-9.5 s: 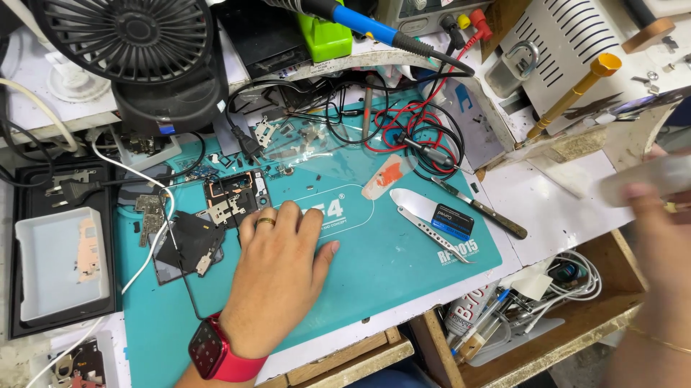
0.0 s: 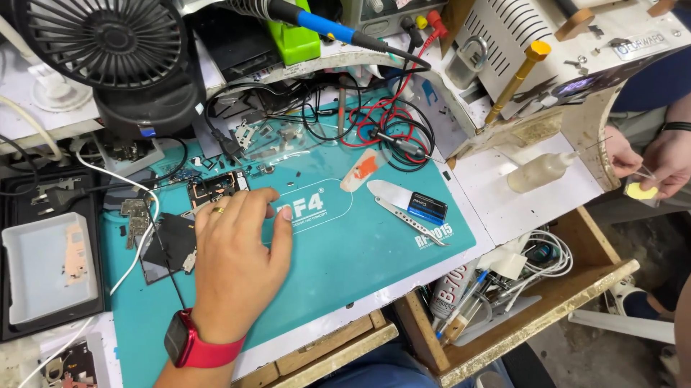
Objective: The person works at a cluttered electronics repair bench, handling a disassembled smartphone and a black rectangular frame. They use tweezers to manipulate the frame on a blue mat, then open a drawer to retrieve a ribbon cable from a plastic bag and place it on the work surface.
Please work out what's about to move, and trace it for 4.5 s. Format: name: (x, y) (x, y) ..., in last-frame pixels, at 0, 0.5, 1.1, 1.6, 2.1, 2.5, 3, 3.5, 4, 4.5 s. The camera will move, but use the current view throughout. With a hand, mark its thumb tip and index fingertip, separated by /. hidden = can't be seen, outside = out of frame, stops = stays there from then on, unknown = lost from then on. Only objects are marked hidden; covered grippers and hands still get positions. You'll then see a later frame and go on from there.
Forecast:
thin black rectangular phone frame: (192, 257) (192, 257) (192, 257) (192, 257) (192, 257) (192, 257) (200, 256) (187, 275) (241, 255) (264, 240)
left hand: (284, 211)/(278, 202) (285, 213)/(279, 203) (285, 211)/(278, 201) (189, 210)/(208, 203) (143, 316)/(138, 308) (179, 290)/(162, 297) (177, 293)/(164, 291) (176, 296)/(156, 286) (232, 330)/(231, 321) (232, 278)/(222, 282)

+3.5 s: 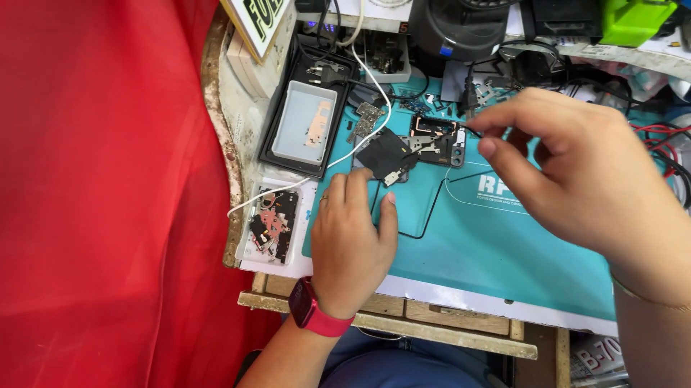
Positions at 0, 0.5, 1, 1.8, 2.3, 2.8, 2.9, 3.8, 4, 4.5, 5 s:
thin black rectangular phone frame: (434, 181) (466, 192) (473, 191) (501, 195) (479, 243) (471, 251) (467, 251) (484, 241) (479, 242) stops
perforated metal tweezers: (613, 259) (613, 259) (613, 259) (613, 259) (613, 259) (613, 259) (613, 259) (613, 224) (515, 270) (508, 272) (505, 273)
left hand: (387, 195)/(373, 179) (429, 248)/(415, 242) (417, 208)/(409, 206) (418, 192)/(449, 174) (405, 250)/(440, 250) (423, 272)/(430, 275) (416, 268)/(428, 273) (449, 266)/(457, 263) (448, 279)/(462, 264) stops
right hand: (488, 146)/(475, 134) (503, 147)/(492, 150) (524, 149)/(514, 146) (577, 183)/(574, 176) (581, 257)/(550, 245) (662, 286)/(658, 270) (650, 295)/(658, 273) (620, 221)/(621, 211) (553, 281)/(523, 265) (539, 278)/(517, 265) (532, 280)/(515, 267)

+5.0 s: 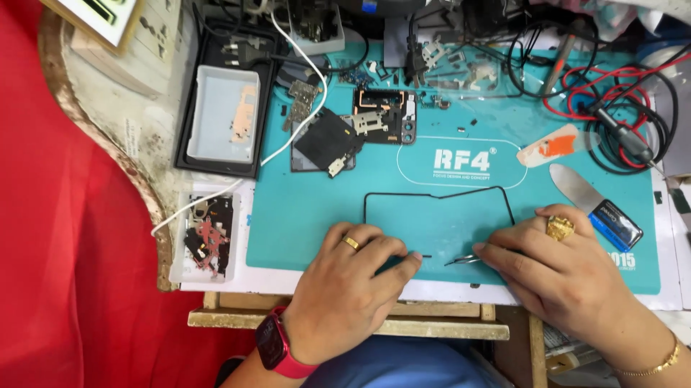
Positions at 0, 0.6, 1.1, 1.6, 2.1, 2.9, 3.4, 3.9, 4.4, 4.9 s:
perforated metal tweezers: (468, 259) (458, 248) (455, 247) (451, 248) (450, 252) stops
left hand: (406, 270)/(416, 260) (411, 276)/(416, 261) stops
right hand: (498, 262)/(479, 249) (486, 250)/(471, 242) (484, 249)/(470, 242) (479, 251)/(466, 243) stops

